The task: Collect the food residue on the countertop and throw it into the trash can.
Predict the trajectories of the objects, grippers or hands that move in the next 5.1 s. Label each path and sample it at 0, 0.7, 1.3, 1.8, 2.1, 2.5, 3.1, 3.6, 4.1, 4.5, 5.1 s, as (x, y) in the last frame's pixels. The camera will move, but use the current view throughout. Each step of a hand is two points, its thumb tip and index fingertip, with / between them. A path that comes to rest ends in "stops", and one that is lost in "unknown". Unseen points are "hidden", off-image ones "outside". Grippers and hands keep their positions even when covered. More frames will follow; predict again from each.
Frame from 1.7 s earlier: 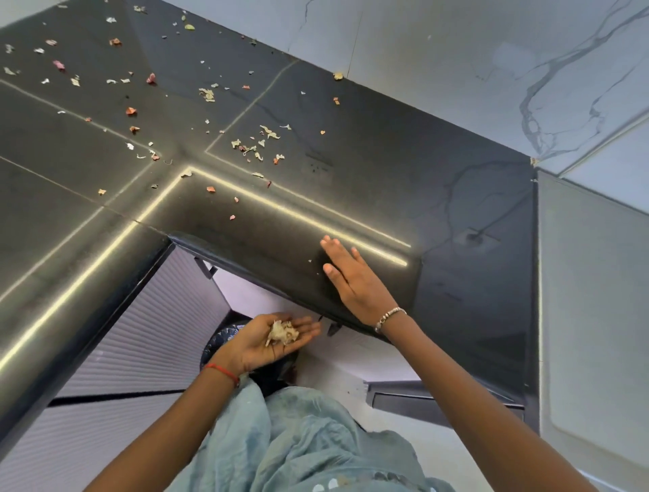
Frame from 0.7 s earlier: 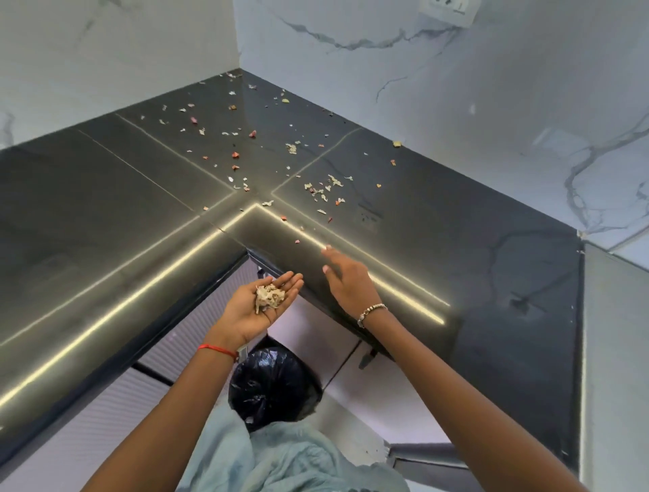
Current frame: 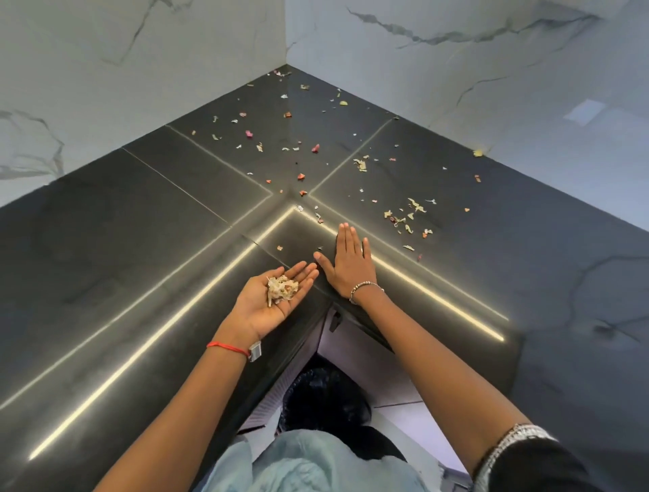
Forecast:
handful of food scraps: (282, 288) (311, 241) (365, 235) (364, 230) (355, 232) (353, 239) (355, 249) (346, 255) (353, 260) (362, 269) (325, 268)
left hand: (286, 271)/(310, 267) (314, 227)/(335, 219) (367, 221)/(385, 218) (366, 218)/(386, 210) (358, 219)/(375, 212) (355, 226)/(373, 219) (356, 236)/(371, 229) (346, 241)/(361, 233) (353, 247)/(370, 240) (364, 249)/(380, 244) (326, 254)/(338, 246)
right hand: (318, 253)/(343, 225) (376, 272)/(360, 275) (385, 227)/(374, 222) (413, 205)/(425, 194) (384, 217)/(378, 202) (394, 208)/(387, 205) (411, 219)/(401, 213) (375, 254)/(369, 236) (402, 242)/(396, 238) (376, 258)/(359, 248) (362, 269)/(361, 243)

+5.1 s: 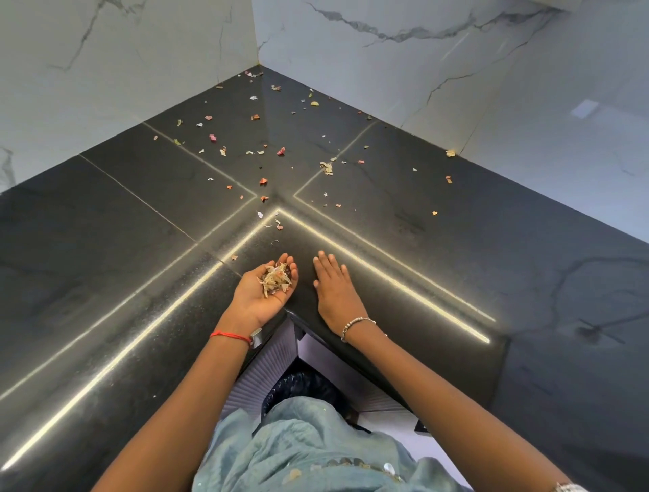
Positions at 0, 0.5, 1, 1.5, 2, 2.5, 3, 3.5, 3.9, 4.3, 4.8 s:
handful of food scraps: (276, 279) (269, 283) (308, 271) (350, 240) (366, 208) (372, 180) (374, 174) (380, 170) (377, 167) (373, 166) (361, 171)
yellow peel piece: (450, 153) (450, 153) (450, 153) (450, 153) (450, 153) (450, 153) (450, 153) (450, 152) (431, 163) (411, 173) (386, 181)
left hand: (278, 264)/(289, 255) (272, 267)/(281, 259) (309, 257)/(323, 251) (352, 228)/(365, 221) (368, 198)/(381, 192) (375, 172)/(387, 165) (377, 165)/(389, 158) (383, 162)/(394, 155) (380, 159)/(391, 152) (377, 158)/(388, 151) (364, 161)/(376, 154)
right hand: (319, 278)/(319, 251) (338, 324)/(332, 316) (331, 254)/(325, 247) (404, 217)/(388, 210) (443, 212)/(432, 215) (457, 172)/(449, 175) (451, 179)/(446, 178) (457, 155)/(452, 154) (453, 153)/(443, 150) (410, 171)/(409, 166) (411, 170)/(411, 169)

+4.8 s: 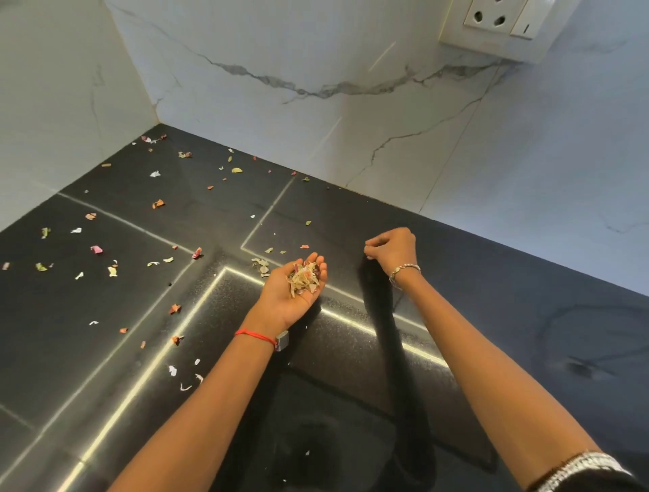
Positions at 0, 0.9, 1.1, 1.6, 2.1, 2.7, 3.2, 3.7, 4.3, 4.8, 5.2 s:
handful of food scraps: (304, 278) (260, 325) (250, 321) (226, 300) (224, 299) (230, 307) (226, 308) (208, 313) (182, 378) (179, 443) outside
yellow peel piece: (340, 269) (269, 328) (259, 325) (235, 303) (234, 304) hidden hidden hidden hidden hidden hidden
left hand: (307, 261)/(319, 254) (262, 309)/(272, 299) (251, 305)/(261, 295) (227, 285)/(238, 272) (225, 286)/(233, 273) (230, 293)/(239, 283) (227, 295)/(235, 284) (206, 297)/(216, 287) (184, 355)/(187, 351) (181, 418)/(186, 411) (207, 484)/(216, 491)
right hand: (367, 250)/(366, 248) (316, 275)/(310, 262) (312, 253)/(309, 231) (255, 260)/(272, 231) (270, 283)/(259, 275) (256, 267)/(255, 260) (264, 265)/(258, 259) (257, 337)/(239, 315) (242, 362)/(244, 324) (286, 453)/(256, 445) (316, 455)/(298, 422)

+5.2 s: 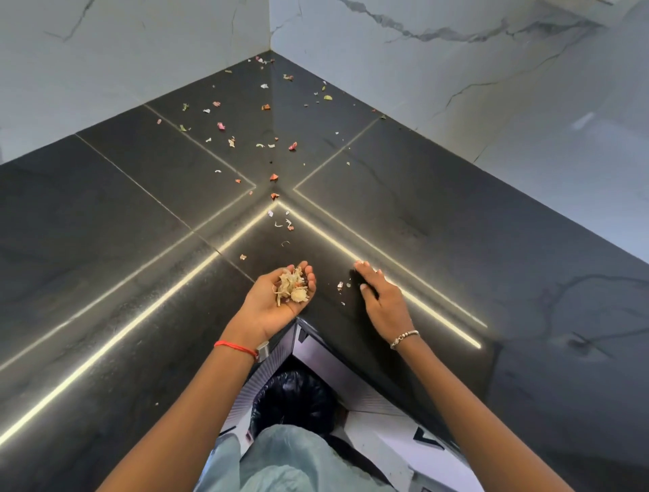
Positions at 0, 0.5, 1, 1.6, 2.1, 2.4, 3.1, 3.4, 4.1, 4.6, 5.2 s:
handful of food scraps: (292, 286) (302, 376) (308, 360) (307, 354) (300, 377) (294, 423) (292, 456) (288, 432) (286, 412) (277, 435) (277, 435)
left hand: (297, 269)/(309, 264) (312, 356)/(329, 363) (309, 347)/(327, 349) (309, 337)/(326, 334) (301, 361)/(321, 359) (295, 404)/(311, 401) (290, 440)/(299, 439) (284, 423)/(290, 423) (284, 409)/(288, 409) (285, 410)/(292, 405) (268, 322)/(277, 316)
right hand: (365, 286)/(355, 264) (346, 285)/(339, 263) (356, 318)/(340, 297) (338, 344)/(327, 313) (332, 374)/(322, 347) (347, 412)/(337, 396) (316, 446)/(313, 441) (301, 427)/(300, 424) (303, 422)/(301, 416) (305, 417)/(305, 417) (316, 314)/(303, 312)

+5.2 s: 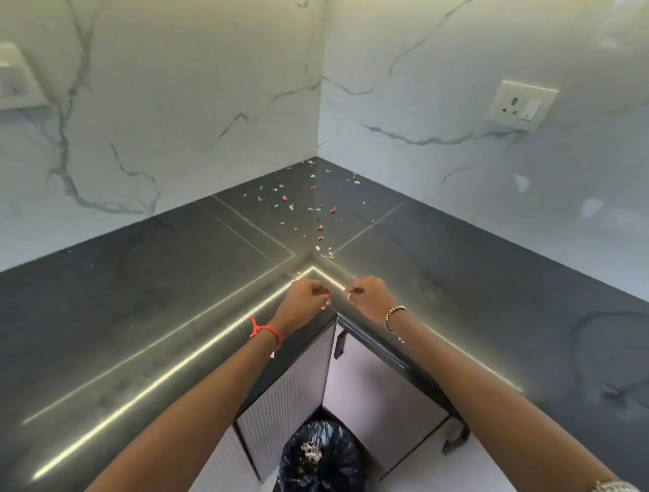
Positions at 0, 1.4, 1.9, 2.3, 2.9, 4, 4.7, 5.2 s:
left hand: (322, 297)/(327, 296) (343, 202)/(338, 193) (339, 192)/(331, 186) (337, 194)/(331, 185) (337, 193)/(331, 185) (337, 194)/(332, 185) (337, 193)/(332, 183) (335, 191)/(326, 179)
right hand: (353, 293)/(344, 296) (396, 201)/(399, 197) (395, 190)/(397, 189) (410, 197)/(412, 195) (414, 201)/(415, 197) (387, 195)/(397, 191) (360, 184)/(361, 177) (349, 173)/(350, 166)

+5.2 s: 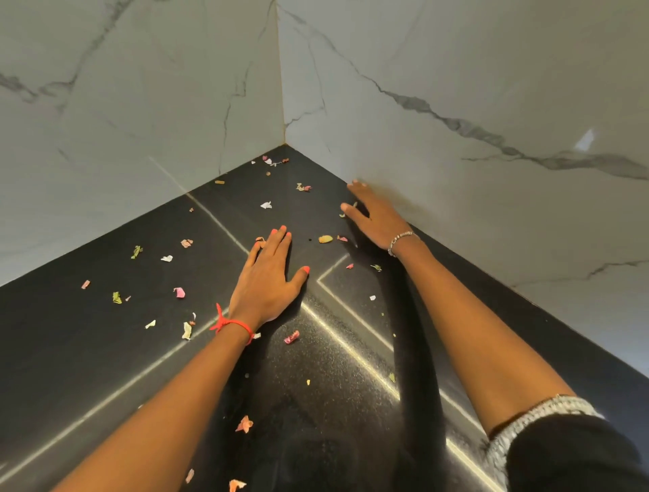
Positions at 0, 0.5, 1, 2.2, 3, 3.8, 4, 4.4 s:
yellow-green oval peel: (324, 238) hidden hidden (309, 325) (315, 329) stops
pink and white peel bits: (271, 161) (271, 161) (271, 161) (271, 161) (271, 161) (255, 201) (249, 203) (249, 203)
left hand: (307, 261)/(289, 224) (298, 258)/(287, 225) (296, 255)/(289, 229) (293, 255)/(290, 232) (233, 220)/(214, 188) (234, 225)/(219, 191) (234, 226)/(218, 191) (233, 226)/(213, 189)
right hand: (342, 205)/(347, 182) (307, 258)/(297, 247) (306, 248)/(306, 220) (309, 294)/(306, 261) (268, 201)/(280, 178) (259, 199)/(245, 199) (257, 176)/(247, 168) (240, 187)/(236, 174)

